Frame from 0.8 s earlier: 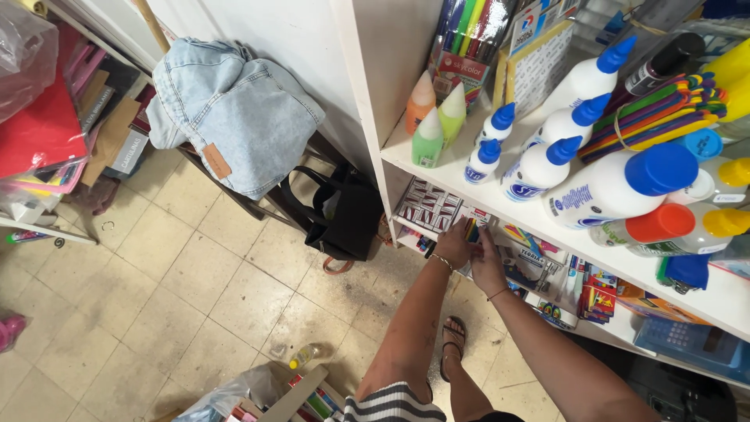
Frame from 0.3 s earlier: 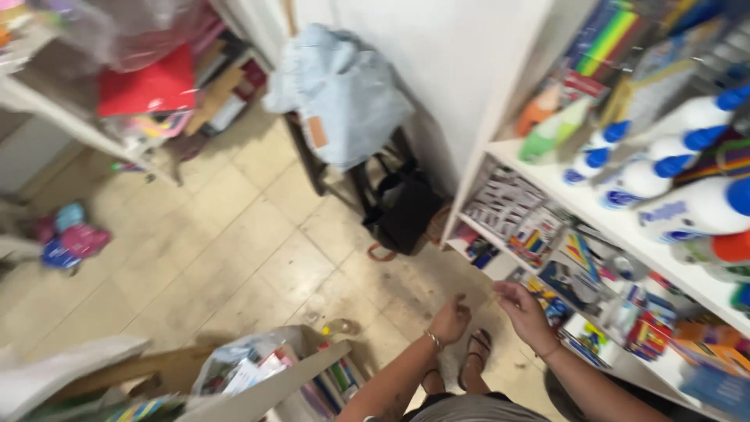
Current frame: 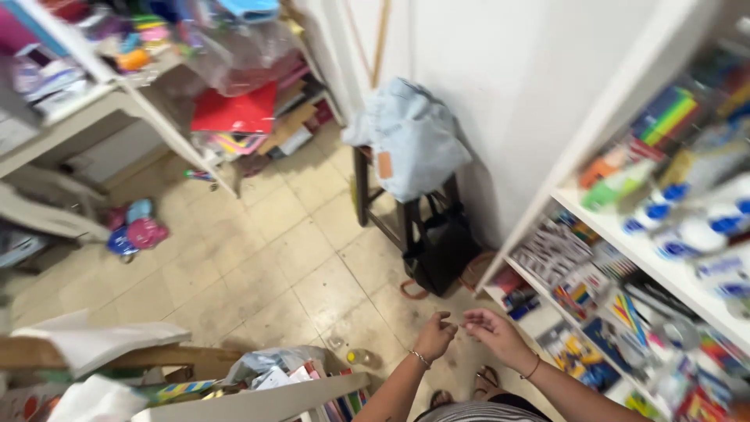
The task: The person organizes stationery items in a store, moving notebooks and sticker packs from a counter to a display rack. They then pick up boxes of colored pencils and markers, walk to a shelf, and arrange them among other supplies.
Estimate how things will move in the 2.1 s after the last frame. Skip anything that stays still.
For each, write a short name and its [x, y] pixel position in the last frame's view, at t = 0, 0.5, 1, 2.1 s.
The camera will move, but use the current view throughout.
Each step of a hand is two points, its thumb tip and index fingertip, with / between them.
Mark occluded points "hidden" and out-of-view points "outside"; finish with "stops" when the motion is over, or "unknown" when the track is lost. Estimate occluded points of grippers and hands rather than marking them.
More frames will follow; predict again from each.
left hand: [454, 326]/[450, 314] [380, 273]/[374, 261] [281, 291]/[266, 291] [134, 212]/[121, 227]
right hand: [468, 326]/[462, 315] [360, 255]/[355, 253] [274, 263]/[271, 266] [118, 182]/[117, 189]

